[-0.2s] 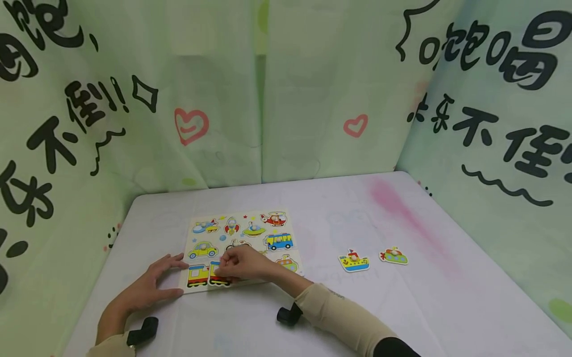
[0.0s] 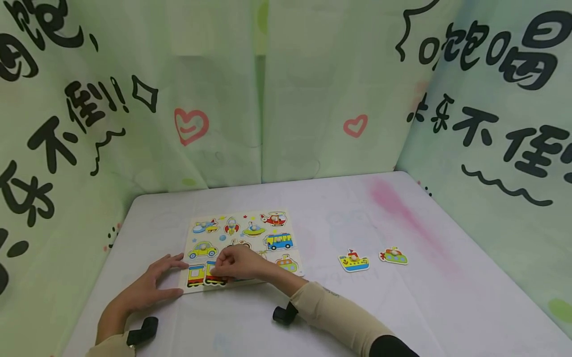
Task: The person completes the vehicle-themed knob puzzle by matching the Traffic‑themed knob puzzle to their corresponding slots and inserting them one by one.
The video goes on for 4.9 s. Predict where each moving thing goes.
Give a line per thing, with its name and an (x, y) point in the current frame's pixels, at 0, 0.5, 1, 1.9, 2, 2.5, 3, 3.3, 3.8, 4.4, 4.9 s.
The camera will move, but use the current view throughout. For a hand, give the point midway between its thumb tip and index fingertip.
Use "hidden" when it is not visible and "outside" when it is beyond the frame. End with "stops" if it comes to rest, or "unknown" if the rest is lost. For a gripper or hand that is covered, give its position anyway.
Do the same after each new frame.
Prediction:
red and yellow train puzzle piece: (216, 274) (210, 272) (201, 274) stops
right hand: (225, 270) (218, 268) (210, 271) (208, 271) (208, 271) (208, 271) (205, 273) (205, 271) (210, 274) (213, 272) (220, 272)

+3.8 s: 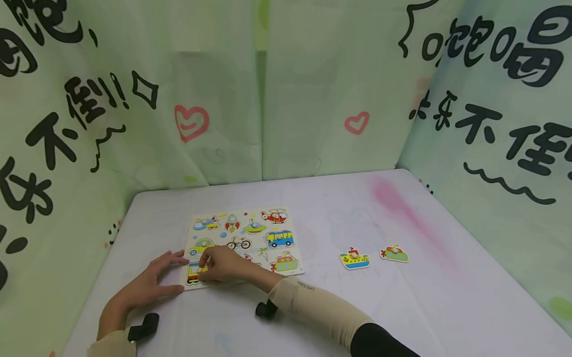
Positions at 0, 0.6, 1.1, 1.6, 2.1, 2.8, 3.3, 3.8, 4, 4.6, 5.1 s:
right hand: (210, 271) (213, 269) (220, 269) (237, 269) (268, 257) (302, 253) (327, 251) (340, 246) (346, 247) (354, 250) (355, 253)

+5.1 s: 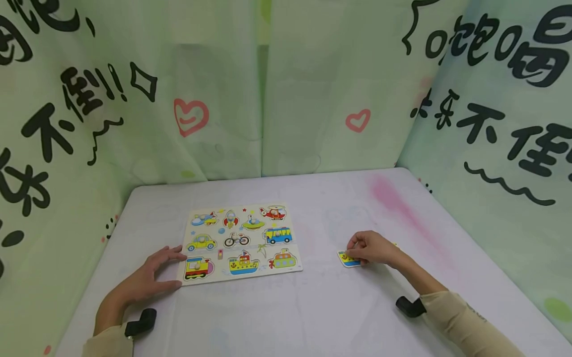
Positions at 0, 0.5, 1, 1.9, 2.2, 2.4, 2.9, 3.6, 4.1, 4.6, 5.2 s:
yellow and blue ship puzzle piece: (352, 257) (352, 257) (348, 255) (338, 246) (329, 244) (323, 243) (313, 242) (289, 241) (274, 249) (258, 256) (244, 264)
right hand: (354, 251) (354, 252) (353, 249) (342, 241) (332, 239) (326, 238) (316, 236) (294, 238) (279, 244) (265, 251) (252, 259)

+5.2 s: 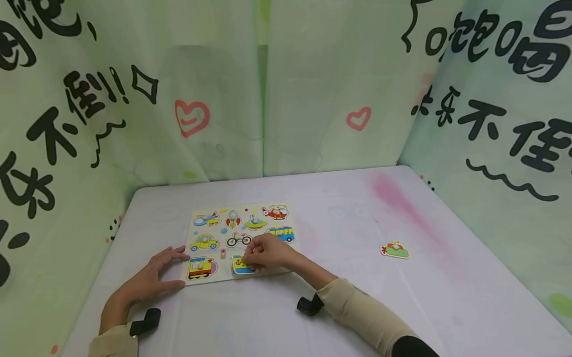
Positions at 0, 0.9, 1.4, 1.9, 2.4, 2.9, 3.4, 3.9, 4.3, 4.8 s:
right hand: (254, 259) (251, 261) (250, 264) (247, 271) (256, 272) (275, 265) (300, 256) (323, 250) (339, 250) (359, 250)

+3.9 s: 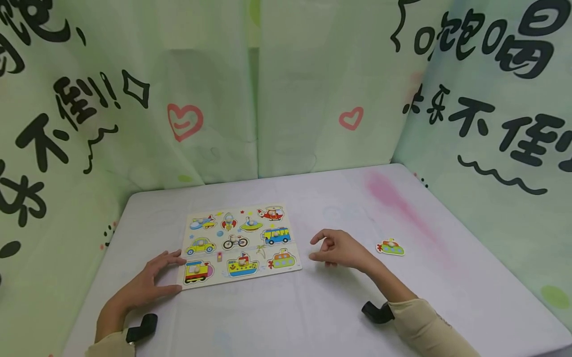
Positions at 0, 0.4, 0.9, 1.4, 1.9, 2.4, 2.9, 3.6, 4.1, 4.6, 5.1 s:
green submarine puzzle piece: (390, 248) (390, 248) (390, 248) (390, 248) (390, 248) (389, 246) (390, 246) (389, 246) (388, 245) (371, 239) (347, 231)
right hand: (319, 250) (335, 249) (355, 249) (376, 245) (388, 247) (391, 246) (390, 245) (391, 243) (391, 240) (374, 236) (349, 227)

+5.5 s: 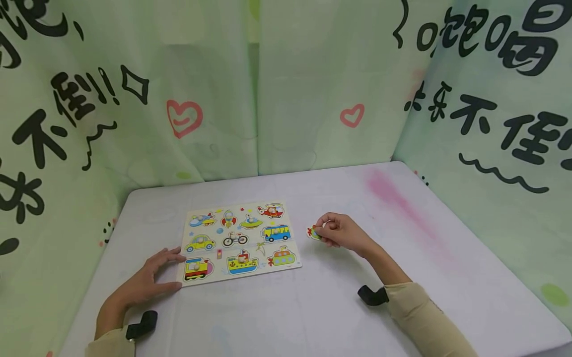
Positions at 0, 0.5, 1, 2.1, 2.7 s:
green submarine puzzle piece: (319, 233) (301, 239) (291, 248) (280, 259) (282, 259)
right hand: (323, 230) (305, 235) (296, 244) (286, 255) (288, 243)

